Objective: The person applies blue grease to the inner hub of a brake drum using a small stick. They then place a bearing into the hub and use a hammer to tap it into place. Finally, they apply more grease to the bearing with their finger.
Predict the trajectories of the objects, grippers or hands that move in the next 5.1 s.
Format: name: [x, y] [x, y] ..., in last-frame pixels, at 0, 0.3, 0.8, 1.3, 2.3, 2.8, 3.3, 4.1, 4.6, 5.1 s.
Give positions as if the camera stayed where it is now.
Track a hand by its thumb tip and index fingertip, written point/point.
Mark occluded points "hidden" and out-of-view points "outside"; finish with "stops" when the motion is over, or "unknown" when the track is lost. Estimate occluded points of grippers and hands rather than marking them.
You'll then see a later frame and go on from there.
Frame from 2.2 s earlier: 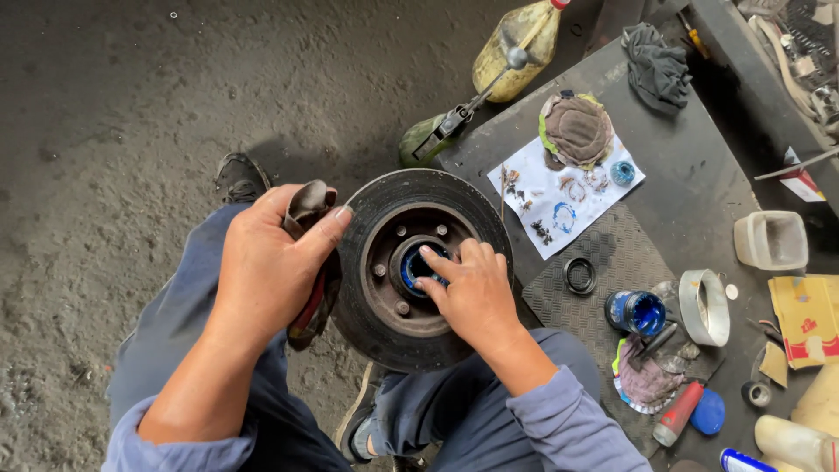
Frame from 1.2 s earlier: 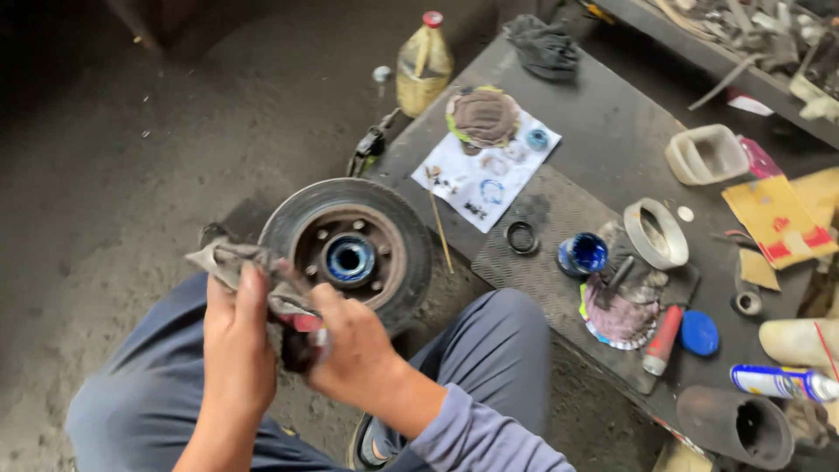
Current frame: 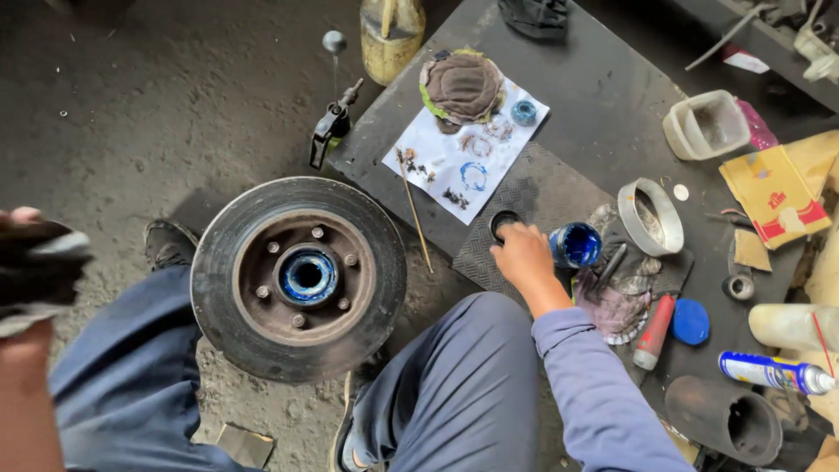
dirty grey rag with red patch: [58, 285] [17, 265] [2, 262] outside [139, 262] [179, 299] [164, 352] [180, 331] [198, 317] [188, 319]
round bearing seal ring: [506, 226] [502, 227] [359, 249] [306, 269] [305, 271] [305, 271] [310, 274] [315, 272] [312, 270] [298, 276]
steel punch rod: [611, 266] [611, 266] [611, 266] [611, 266] [611, 266] [621, 259] [634, 249] [613, 294] [328, 274] [314, 237]
greasy dark grey cloth pad: [624, 256] [624, 256] [624, 256] [624, 256] [624, 256] [619, 255] [580, 308] [541, 298] stops
right hand: [494, 245]/[498, 229] [497, 242]/[505, 242] [382, 243]/[378, 226] [320, 255]/[314, 242] [458, 263]/[462, 257] [603, 275]/[612, 281] [595, 248]/[622, 230] [597, 296]/[597, 305] [318, 277]/[326, 274] [270, 239]/[274, 241]

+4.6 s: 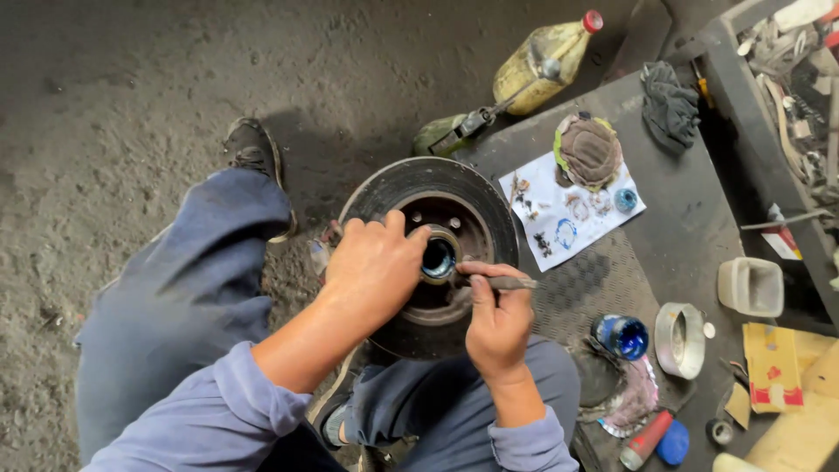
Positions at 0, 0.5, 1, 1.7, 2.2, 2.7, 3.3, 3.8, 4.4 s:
dirty grey rag with red patch: [325, 249] [323, 248] [322, 250] [323, 253] [245, 236] [248, 243] [306, 272] stops
steel punch rod: [502, 281] [527, 247] [537, 240] [497, 298] [463, 287] [482, 230] [524, 230] [528, 261] [490, 255]
left hand: [416, 256]/[419, 235] [418, 242]/[413, 235] [416, 244]/[414, 235] [417, 248]/[417, 243] [370, 230]/[351, 203] [353, 226]/[341, 219] [390, 269]/[399, 248] [390, 275]/[410, 245] [392, 272]/[409, 248]
right hand: [497, 279]/[508, 281] [489, 229]/[488, 231] [515, 232]/[520, 236] [482, 294]/[488, 294] [448, 285]/[452, 283] [447, 221]/[452, 227] [498, 219]/[502, 223] [495, 245]/[499, 252] [471, 247]/[469, 252]

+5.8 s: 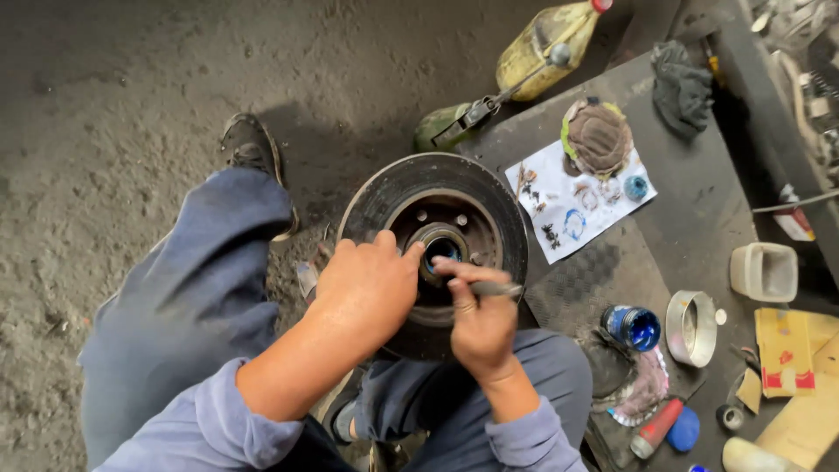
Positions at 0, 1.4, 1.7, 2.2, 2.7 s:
dirty grey rag with red patch: [309, 279] [350, 316] [372, 315] [342, 215] [318, 243]
steel punch rod: [485, 286] [694, 422] [620, 410] [630, 395] [630, 395]
left hand: [394, 270]/[413, 240] [409, 306]/[421, 242] [406, 303]/[413, 244] [377, 232]/[347, 164] [290, 170]/[315, 163]
right hand: [460, 268]/[462, 273] [663, 403]/[668, 406] [605, 392]/[615, 400] [659, 385]/[646, 396] [405, 316]/[384, 255]

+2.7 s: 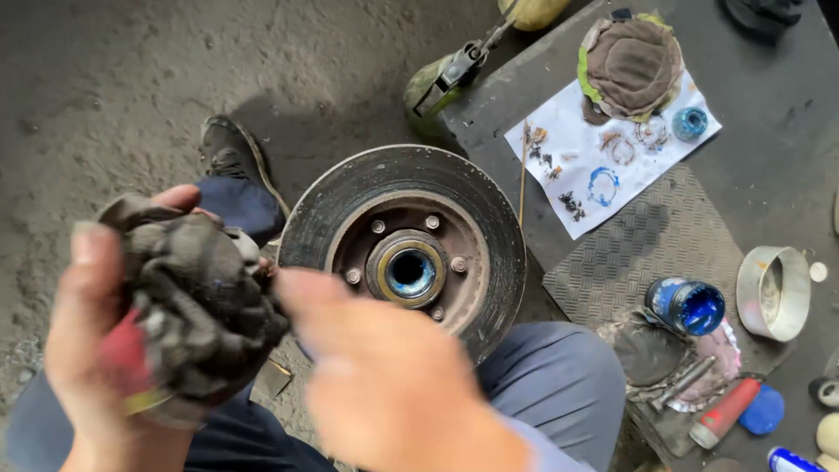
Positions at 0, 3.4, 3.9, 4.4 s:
dirty grey rag with red patch: [190, 308] hidden hidden [33, 292]
right hand: [349, 357]/[307, 293] [453, 322]/[417, 274] [399, 328]/[403, 282] [480, 295]/[422, 258]

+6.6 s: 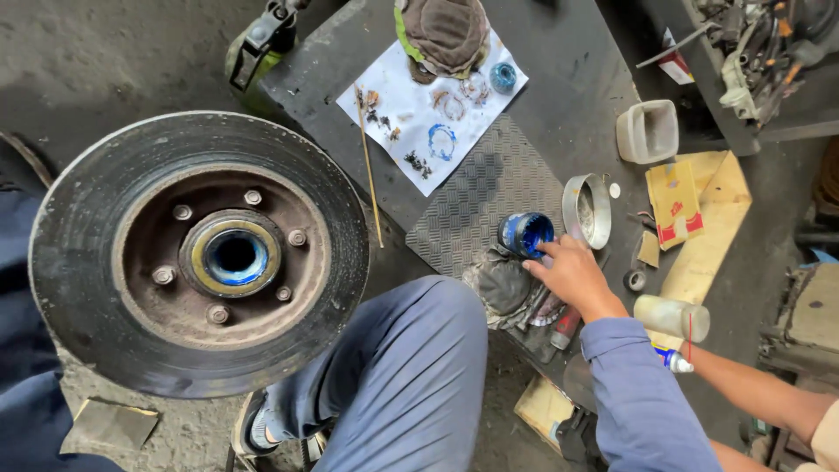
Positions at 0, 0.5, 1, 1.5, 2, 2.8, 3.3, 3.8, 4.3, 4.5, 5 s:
right hand: [529, 263]/[539, 250] [559, 257]/[573, 233] [320, 260]/[238, 251] [293, 287]/[246, 251] [288, 281]/[276, 243] [287, 307]/[262, 250] [303, 296]/[260, 255] [258, 319]/[238, 278] [258, 311]/[226, 255] [292, 293]/[261, 262] [296, 287]/[270, 244]

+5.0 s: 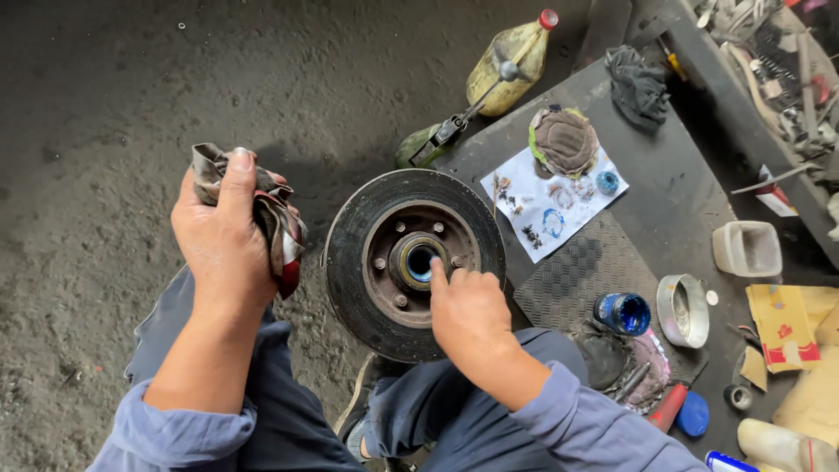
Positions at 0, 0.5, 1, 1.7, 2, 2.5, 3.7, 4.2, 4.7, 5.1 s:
dirty grey rag with red patch: [266, 216] [255, 217] [258, 221] [291, 376] [426, 425] [330, 322] [169, 267] [240, 349] [284, 375] [534, 231]
left hand: [240, 156]/[244, 172] [225, 153]/[229, 173] [236, 158]/[240, 164] [209, 316]/[287, 301] [433, 388]/[429, 362] [338, 261]/[324, 276] [46, 196]/[168, 223] [217, 297]/[240, 295] [217, 375]/[315, 313] [265, 259]/[257, 235]
right hand: [448, 296]/[436, 260] [433, 283]/[413, 259] [426, 291]/[429, 264] [453, 393]/[473, 336] [405, 438]/[401, 416] outside/[389, 412] [366, 389]/[336, 331] [276, 418]/[254, 372] [280, 444]/[271, 351] [543, 227]/[537, 227]

